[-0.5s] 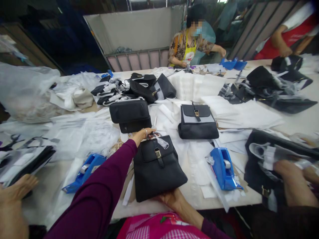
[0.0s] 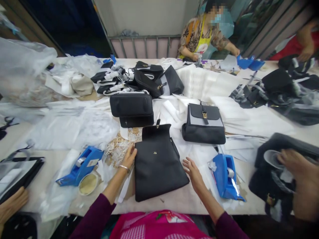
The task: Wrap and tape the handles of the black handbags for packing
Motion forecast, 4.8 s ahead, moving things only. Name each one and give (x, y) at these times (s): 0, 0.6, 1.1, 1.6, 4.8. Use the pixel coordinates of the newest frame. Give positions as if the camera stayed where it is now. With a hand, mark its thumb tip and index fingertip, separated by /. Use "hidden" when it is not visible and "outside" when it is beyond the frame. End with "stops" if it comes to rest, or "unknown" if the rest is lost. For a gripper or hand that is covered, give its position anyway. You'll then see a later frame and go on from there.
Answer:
black handbag with gold buckle: (159, 166) (161, 173) (161, 171) (161, 170) hidden
left hand: (138, 149)/(136, 145) (147, 159)/(146, 154) (147, 155)/(145, 148) (152, 153)/(147, 146) unknown
right hand: (189, 163)/(185, 159) (185, 170)/(184, 167) (174, 154)/(177, 152) (175, 153)/(178, 156) (246, 155)/(245, 159)

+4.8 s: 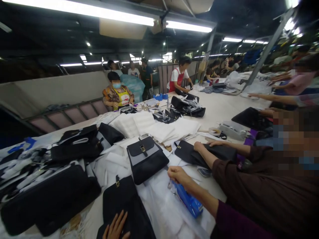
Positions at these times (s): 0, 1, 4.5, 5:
right hand: (168, 174)/(172, 177) (138, 208)/(133, 210) (122, 224)/(115, 218) (138, 210)/(133, 195)

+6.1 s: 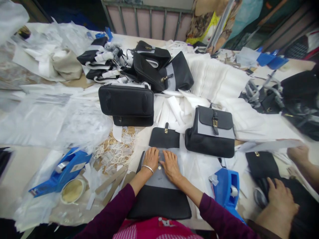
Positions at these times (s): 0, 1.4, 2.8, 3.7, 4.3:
black handbag with gold buckle: (160, 181) (163, 169) (160, 180) (163, 184) (163, 185)
left hand: (159, 157)/(160, 153) (157, 151)/(154, 150) (168, 172)/(170, 159) (169, 176)/(163, 157) (169, 175)/(163, 156)

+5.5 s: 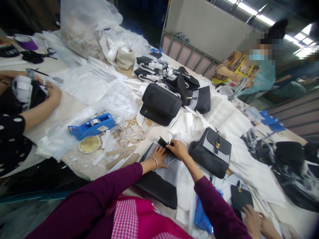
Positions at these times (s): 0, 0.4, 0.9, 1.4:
translucent white foam sheet: (164, 166) (162, 166) (159, 168) (160, 171)
left hand: (168, 169)/(168, 154) (163, 171)/(165, 161) (155, 169)/(160, 166) (154, 168)/(159, 166)
right hand: (168, 146)/(171, 146) (167, 159)/(166, 160) (162, 160)/(166, 162) (159, 163)/(165, 164)

